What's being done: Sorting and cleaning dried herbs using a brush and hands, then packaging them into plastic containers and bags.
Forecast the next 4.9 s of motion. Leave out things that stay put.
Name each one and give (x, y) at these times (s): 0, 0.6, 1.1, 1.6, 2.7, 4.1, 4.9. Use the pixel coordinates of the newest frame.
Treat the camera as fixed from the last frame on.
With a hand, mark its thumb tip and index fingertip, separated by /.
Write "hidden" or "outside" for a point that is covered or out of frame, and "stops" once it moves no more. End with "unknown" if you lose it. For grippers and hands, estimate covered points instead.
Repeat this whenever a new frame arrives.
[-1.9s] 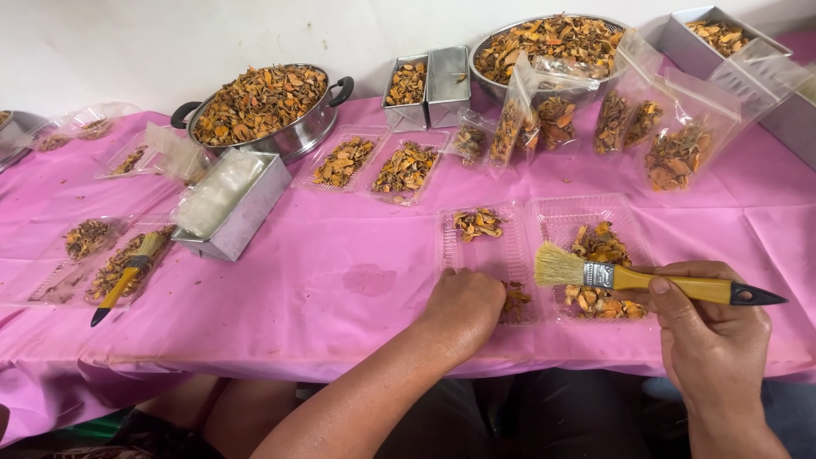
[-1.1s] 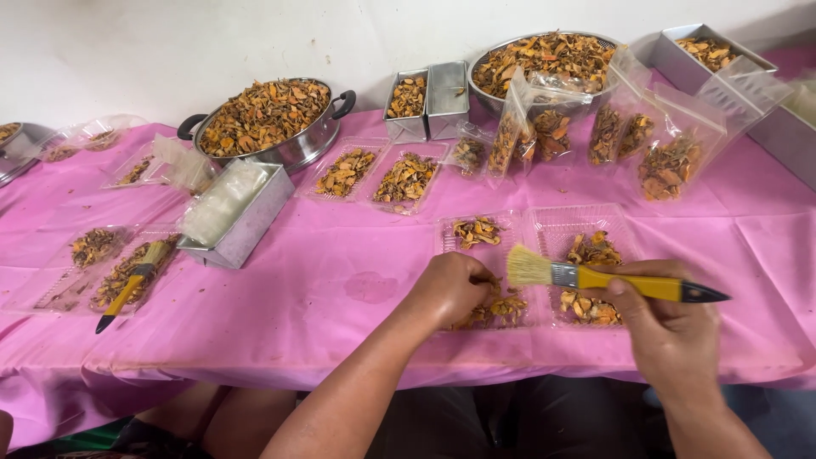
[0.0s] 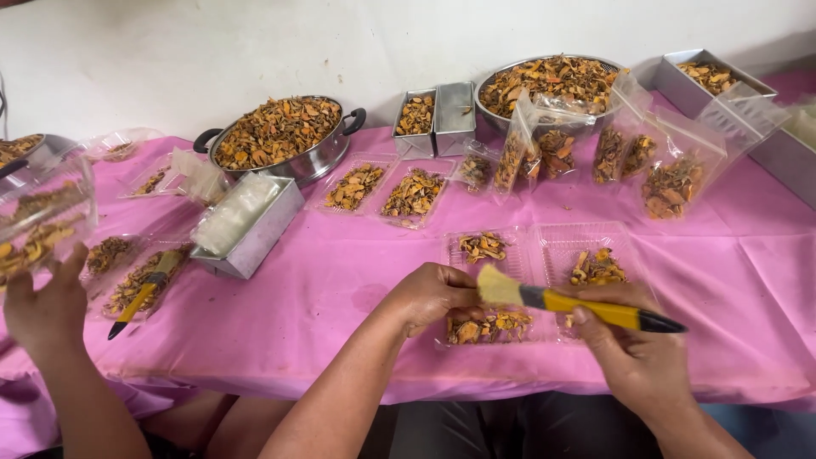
yellow-handled paintbrush: (576, 305) (622, 303) (642, 305) (649, 304) (656, 311) (600, 273) (570, 272)
dried orange herb slice: (474, 273) (458, 255) hidden hidden hidden hidden hidden
left hand: (481, 302)/(486, 297) (463, 257)/(468, 250) (446, 239)/(455, 243) (492, 286)/(501, 290) (496, 309)/(493, 316) (491, 286)/(492, 279) (463, 295)/(485, 243)
right hand: (581, 315)/(578, 301) (616, 306)/(619, 293) (639, 308)/(641, 296) (642, 303)/(645, 294) (649, 308)/(655, 297) (594, 272)/(598, 268) (571, 275)/(574, 268)

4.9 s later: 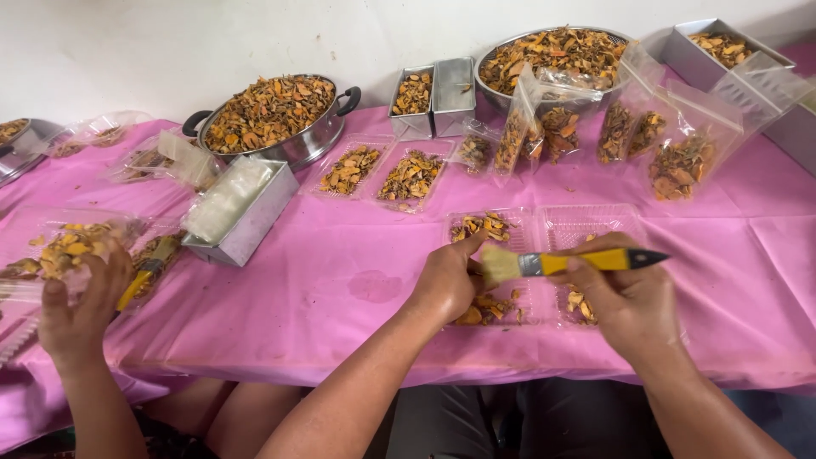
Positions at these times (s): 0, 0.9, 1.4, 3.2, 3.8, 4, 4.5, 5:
yellow-handled paintbrush: (574, 263) (584, 267) (681, 261) (677, 314) (613, 333) (670, 303) (718, 297) (702, 319)
left hand: (461, 286)/(484, 231) (484, 273)/(481, 236) (495, 199)/(510, 190) (96, 197)/(103, 178) (135, 197)/(133, 205) (174, 226)/(170, 235) (477, 246)/(486, 250) (499, 320)/(488, 336)
right hand: (574, 265)/(577, 258) (586, 268)/(585, 265) (674, 254)/(682, 254) (674, 311)/(668, 303) (630, 332)/(616, 316) (668, 309)/(666, 294) (736, 290)/(737, 281) (709, 320)/(715, 302)

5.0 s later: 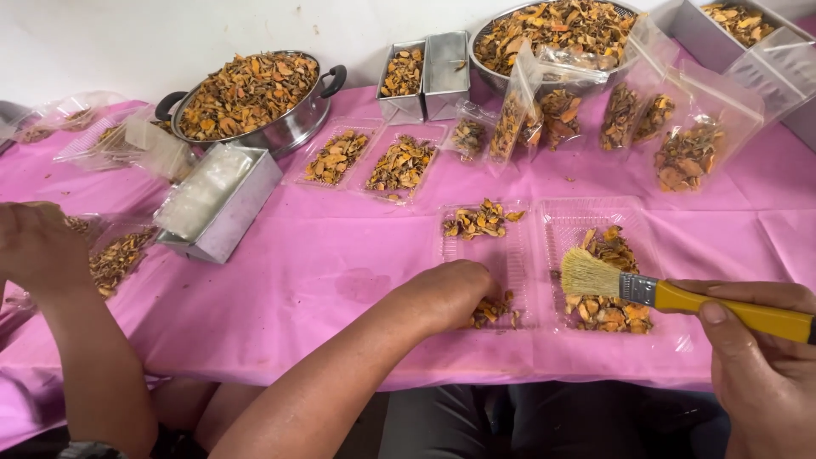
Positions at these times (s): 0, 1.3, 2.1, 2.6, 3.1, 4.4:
yellow-handled paintbrush: (701, 302) (688, 324) (686, 323) (577, 329) (596, 271) (643, 293)
left hand: (490, 303)/(478, 320) (449, 300)/(464, 299) (459, 300)/(469, 307) (479, 278)/(485, 264) (482, 281)/(484, 277) (444, 307)/(451, 308)
right hand: (709, 304)/(715, 284) (692, 321)/(696, 307) (681, 320)/(689, 308) (577, 329)/(566, 317) (614, 271)/(615, 261) (637, 288)/(640, 289)

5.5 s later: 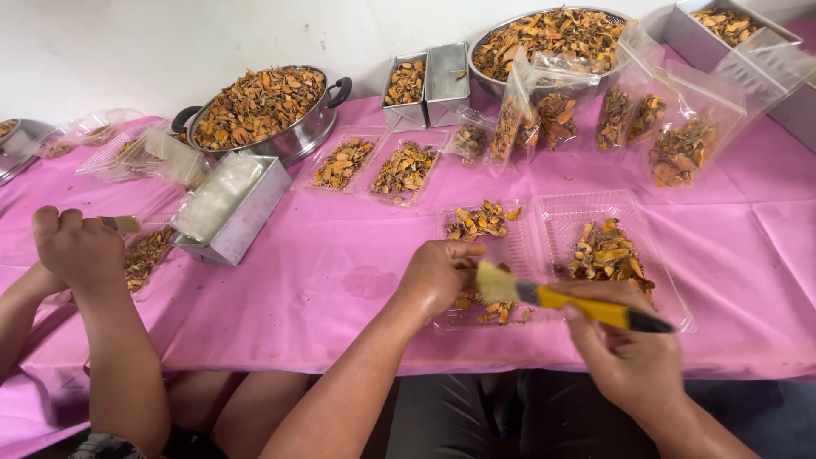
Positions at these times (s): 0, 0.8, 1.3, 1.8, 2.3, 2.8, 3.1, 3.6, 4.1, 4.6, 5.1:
yellow-handled paintbrush: (571, 302) (592, 273) (618, 234) (659, 262) (656, 269) (658, 279) (647, 281) (596, 299) (586, 288) (632, 259) (628, 257)
dried orange herb slice: hidden (501, 267) (495, 245) hidden hidden hidden hidden hidden hidden hidden hidden
left hand: (485, 276)/(488, 252) (484, 267)/(474, 200) (479, 246)/(476, 197) (444, 213)/(452, 210) (453, 249)/(478, 242) (494, 303)/(487, 314) (494, 303)/(490, 302) (487, 267)/(488, 254) (487, 266)/(489, 256) (489, 281)/(490, 268) (482, 266)/(488, 260)
right hand: (575, 306)/(574, 289) (604, 266)/(604, 262) (621, 240)/(616, 236) (660, 264)/(660, 256) (655, 268)/(655, 260) (658, 277)/(659, 270) (646, 280)/(646, 278) (596, 301)/(593, 292) (590, 291)/(594, 280) (629, 259)/(633, 252) (621, 260)/(625, 255)

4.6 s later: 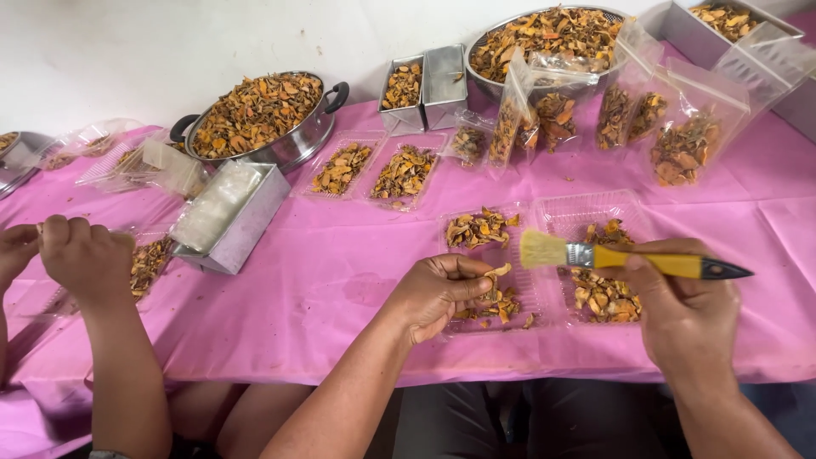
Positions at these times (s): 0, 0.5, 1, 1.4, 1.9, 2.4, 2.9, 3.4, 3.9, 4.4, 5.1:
yellow-handled paintbrush: (632, 260) (628, 259) (587, 290) (675, 278) (676, 281) (603, 287) (540, 259) stops
thin pale dried herb slice: (498, 272) (491, 262) (472, 228) hidden hidden hidden hidden hidden hidden hidden hidden
left hand: (488, 285)/(488, 272) (480, 270)/(486, 264) (470, 243)/(466, 227) (459, 219)/(484, 205) (476, 242)/(487, 242) (473, 292)/(475, 280) (460, 291)/(465, 300) (480, 329)/(489, 315) (499, 325)/(508, 321) (484, 311)/(515, 317) (477, 334)/(486, 322)
right hand: (629, 260)/(633, 253) (621, 263)/(625, 256) (589, 290)/(584, 285) (668, 270)/(674, 270) (672, 277)/(679, 275) (600, 290)/(601, 276) (537, 266)/(535, 253) stops

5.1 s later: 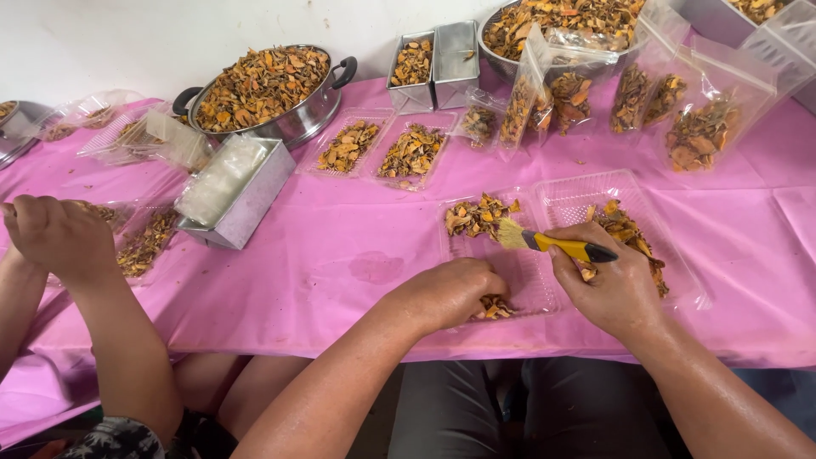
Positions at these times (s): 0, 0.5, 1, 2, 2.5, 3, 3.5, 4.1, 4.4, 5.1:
yellow-handled paintbrush: (555, 245) (601, 253) (614, 261) (600, 279) (658, 260) (684, 263) (583, 259) stops
left hand: (485, 315)/(495, 303) (497, 281)/(489, 294) (489, 289)/(490, 304) (504, 264)/(507, 251) (484, 239)/(486, 224) (484, 206)/(478, 218) (479, 279)/(481, 282) (485, 310)/(511, 311) (462, 293)/(499, 298) (463, 303)/(484, 323)
right hand: (555, 250)/(552, 240) (599, 256)/(591, 244) (610, 265)/(609, 248) (603, 278)/(605, 272) (652, 262)/(654, 254) (680, 261)/(689, 259) (582, 263)/(574, 251) stops

